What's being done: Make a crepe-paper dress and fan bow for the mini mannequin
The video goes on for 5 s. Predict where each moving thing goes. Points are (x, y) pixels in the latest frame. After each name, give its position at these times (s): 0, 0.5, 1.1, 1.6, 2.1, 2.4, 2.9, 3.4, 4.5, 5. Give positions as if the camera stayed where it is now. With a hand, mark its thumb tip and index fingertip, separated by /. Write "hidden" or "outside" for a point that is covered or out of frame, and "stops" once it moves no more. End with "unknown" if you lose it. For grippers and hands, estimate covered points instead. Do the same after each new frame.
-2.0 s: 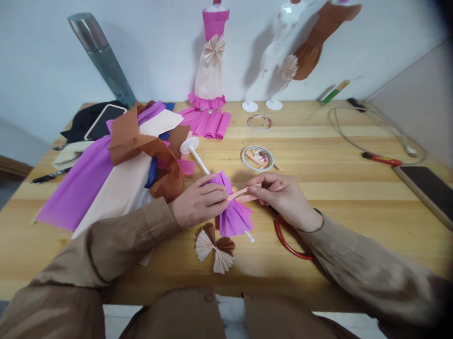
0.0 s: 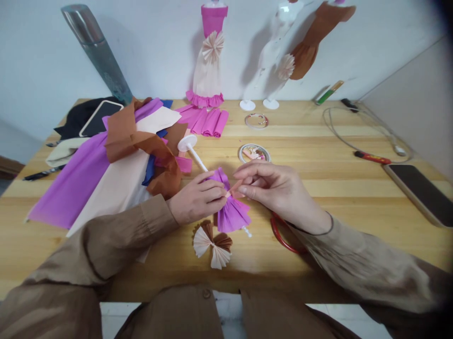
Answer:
peach crepe-paper strip: (232, 190) (227, 197) (226, 199) (223, 198) (229, 187) (230, 186) (224, 193) (223, 193) (228, 185) (228, 185)
left hand: (223, 202)/(226, 203) (222, 201)/(227, 201) (222, 196)/(223, 200) (224, 195)/(220, 195) (220, 191)/(219, 199) (223, 195)/(220, 201) (223, 195)/(226, 200) (223, 195)/(224, 200) (218, 202)/(216, 199) (218, 198)/(221, 199)
right hand: (235, 189)/(235, 181) (221, 192)/(218, 187) (225, 196)/(224, 199) (223, 197)/(228, 198) (225, 201)/(219, 211) (225, 206)/(219, 215) (242, 189)/(233, 194) (234, 193)/(228, 196) (236, 216)/(220, 198) (284, 150)/(280, 149)

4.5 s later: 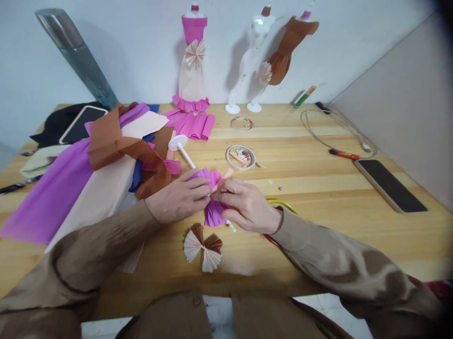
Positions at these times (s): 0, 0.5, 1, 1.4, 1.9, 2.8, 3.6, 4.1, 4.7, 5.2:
white tape roll: (241, 157) (241, 157) (241, 157) (241, 157) (241, 157) (240, 154) (243, 138) (239, 141) stops
right hand: (223, 218)/(209, 201) (266, 151)/(263, 150) (260, 164)/(261, 165) (263, 162)/(264, 164) (259, 162)/(260, 164) (250, 162)/(248, 162) (253, 148)/(252, 153) (247, 150)/(248, 154) (247, 152)/(249, 157) (248, 144)/(249, 146)

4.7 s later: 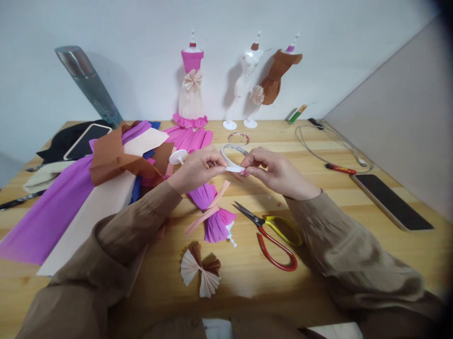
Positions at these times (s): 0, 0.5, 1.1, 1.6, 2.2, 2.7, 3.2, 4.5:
white tape roll: (235, 158) (234, 158) (230, 147) (230, 152) (224, 147) (217, 130) (221, 132) (210, 122)
small pile of paper scraps: (240, 172) (240, 172) (240, 172) (240, 172) (240, 172) (240, 172) (240, 172) (236, 154)
left hand: (226, 169)/(226, 171) (231, 166)/(230, 167) (229, 168)/(233, 175) (229, 164)/(231, 170) (225, 163)/(235, 161) (223, 159)/(239, 151) (222, 153)/(230, 147) (217, 141)/(219, 133)
right hand: (243, 169)/(245, 174) (243, 163)/(245, 164) (241, 169)/(236, 176) (242, 162)/(245, 167) (232, 169)/(235, 165) (242, 167)/(249, 171) (246, 168)/(249, 163) (236, 153)/(234, 156)

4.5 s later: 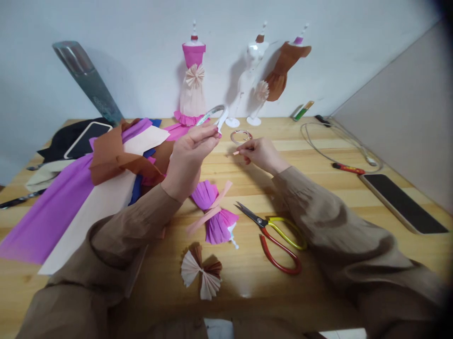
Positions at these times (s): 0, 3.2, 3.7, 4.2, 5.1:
white tape roll: (212, 120) (228, 108) (235, 126) (241, 143) (226, 146)
left hand: (219, 139)/(221, 131) (217, 121)/(214, 117) (221, 142)/(231, 136) (242, 167)/(253, 163) (228, 164)/(235, 160)

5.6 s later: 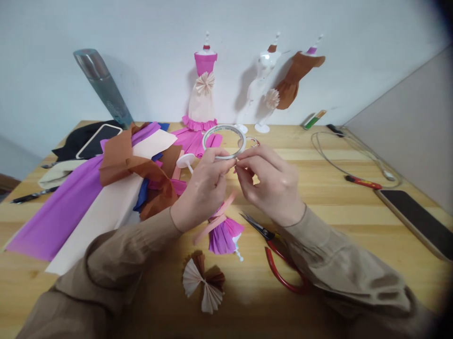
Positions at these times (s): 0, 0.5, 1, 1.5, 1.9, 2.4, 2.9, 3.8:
left hand: (220, 173)/(241, 173) (227, 167)/(238, 162) (233, 169)/(239, 160) (227, 167)/(243, 170) (225, 174)/(242, 167) (229, 171)/(242, 179) (227, 172)/(232, 185) (222, 168)/(228, 179)
right hand: (240, 166)/(235, 173) (239, 166)/(247, 171) (262, 149)/(272, 168) (243, 167)/(246, 175) (243, 168)/(245, 174) (235, 171)/(242, 175) (232, 174)/(236, 180) (235, 173)/(236, 182)

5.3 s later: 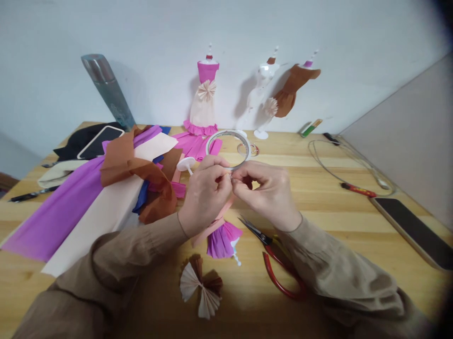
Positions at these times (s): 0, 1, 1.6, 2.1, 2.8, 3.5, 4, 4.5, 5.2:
white tape roll: (228, 150) (233, 163) (234, 166) (233, 163) (232, 165) (231, 166) (230, 164) (228, 164) hidden
left hand: (224, 175)/(230, 186) (232, 176)/(235, 189) (235, 187)/(237, 195) (235, 183)/(244, 190) (236, 186)/(241, 193) (240, 186)/(247, 192) (241, 184)/(252, 191) (238, 187)/(249, 192) unknown
right hand: (239, 182)/(238, 189) (237, 178)/(231, 182) (237, 177)/(236, 182) (239, 175)/(239, 182) (243, 174)/(236, 180) (242, 175)/(238, 181) (244, 175)/(240, 182) (243, 174)/(240, 182) (245, 175)/(245, 182)

